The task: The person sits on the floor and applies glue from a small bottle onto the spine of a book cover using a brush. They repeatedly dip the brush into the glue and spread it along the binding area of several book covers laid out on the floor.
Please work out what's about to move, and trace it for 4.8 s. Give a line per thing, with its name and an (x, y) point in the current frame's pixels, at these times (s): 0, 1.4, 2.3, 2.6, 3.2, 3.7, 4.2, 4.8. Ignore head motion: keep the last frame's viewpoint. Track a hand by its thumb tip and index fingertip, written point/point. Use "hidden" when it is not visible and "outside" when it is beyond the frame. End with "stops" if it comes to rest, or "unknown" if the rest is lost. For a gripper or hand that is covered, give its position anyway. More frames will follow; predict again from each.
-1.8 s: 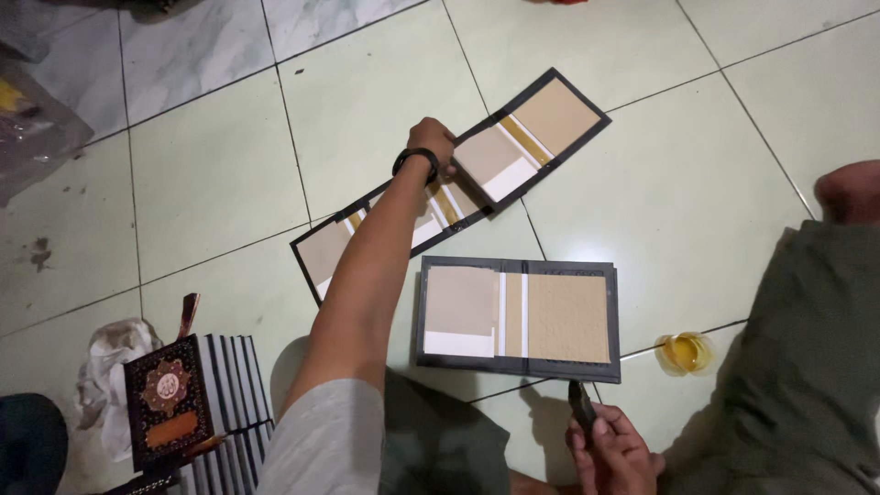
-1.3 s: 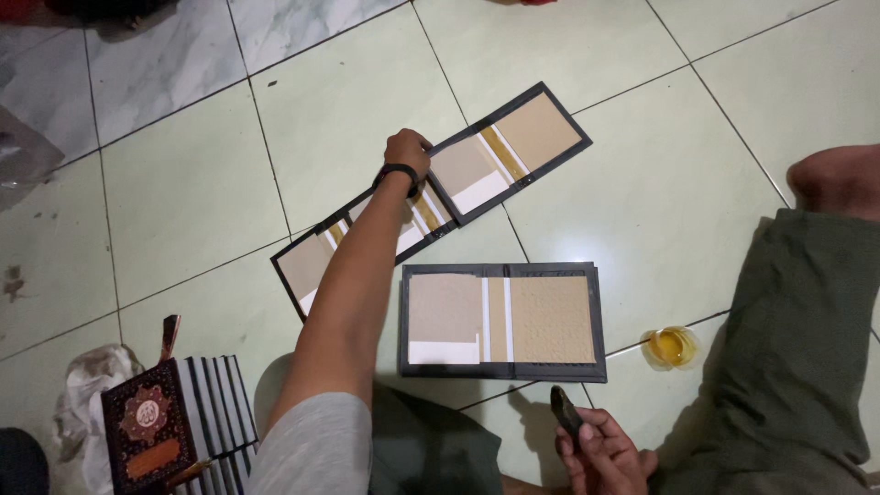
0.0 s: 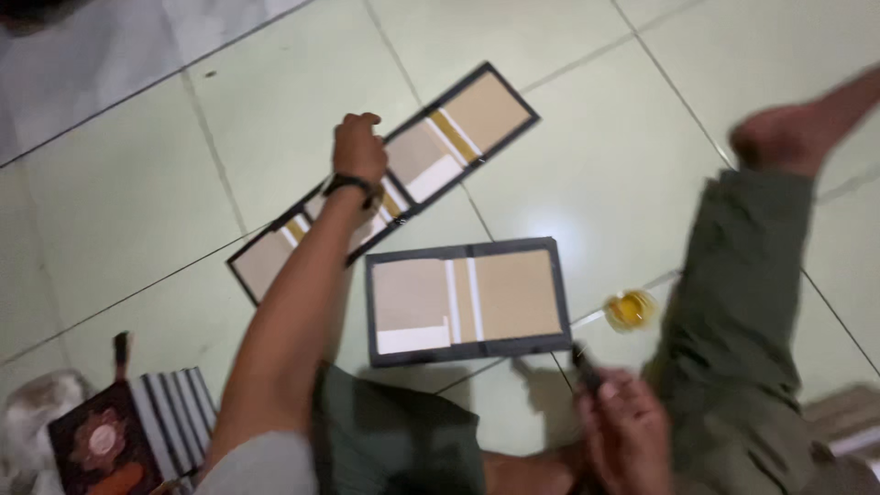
small dark glue brush: (587, 371) (647, 313) (813, 333) (790, 329) (662, 324) (705, 330) (812, 351) (668, 324)
left hand: (372, 142)/(378, 120) (633, 332)/(621, 290) (637, 328)/(613, 285) (638, 329)/(612, 286) (638, 333)/(611, 286) (636, 332)/(610, 286) (637, 334)/(609, 287) (610, 458)/(592, 431)
right hand: (606, 390)/(605, 375) (665, 301)/(665, 307) outside/(862, 341) (842, 326)/(831, 337) (685, 336)/(684, 327) (723, 351)/(729, 339) (825, 381)/(837, 362) (676, 347)/(677, 336)

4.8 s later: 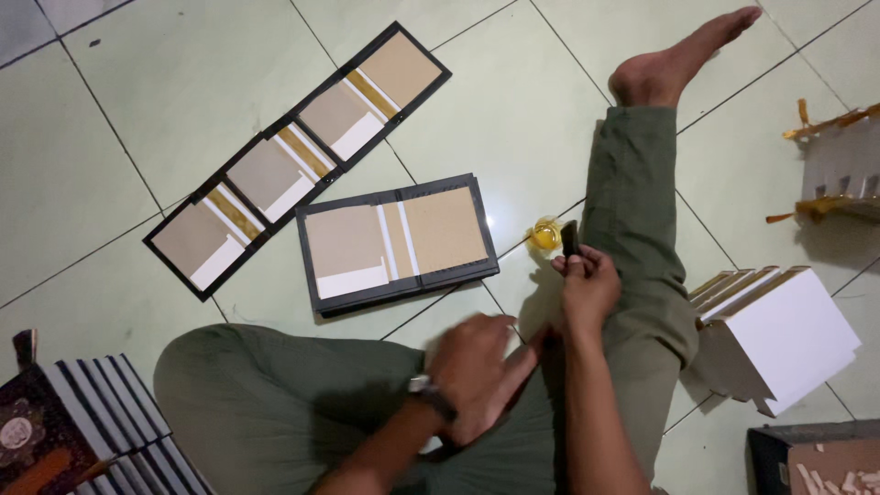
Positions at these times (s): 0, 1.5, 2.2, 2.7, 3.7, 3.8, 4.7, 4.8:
small dark glue brush: (571, 241) (746, 186) (581, 245) (571, 250) (600, 240) (600, 237) (392, 207) (389, 205)
left hand: (527, 346)/(513, 332) (287, 213)/(277, 203) (537, 296)/(515, 253) (551, 249)/(525, 218) (537, 324)/(538, 316) (505, 312)/(517, 310) (329, 212)/(329, 199) (328, 212)/(329, 200)
right hand: (578, 259)/(578, 250) (724, 215)/(729, 203) (588, 261)/(591, 254) (584, 263)/(589, 251) (606, 259)/(609, 251) (607, 258)/(608, 248) (408, 214)/(408, 205) (404, 213)/(405, 203)

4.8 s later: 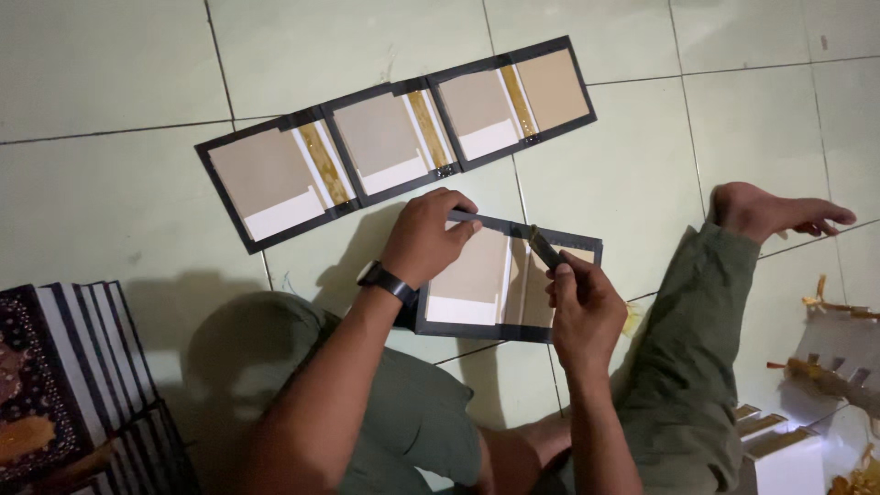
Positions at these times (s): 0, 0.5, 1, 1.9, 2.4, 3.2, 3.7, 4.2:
small dark glue brush: (546, 252) (529, 253) (542, 253) (540, 235) (544, 226) (531, 258) (525, 292) (525, 301)
right hand: (565, 270)/(563, 257) (546, 268)/(546, 260) (556, 267)/(557, 263) (553, 244)/(551, 235) (557, 239)/(556, 229) (544, 276)/(543, 275) (539, 312)/(538, 304) (530, 322)/(533, 308)

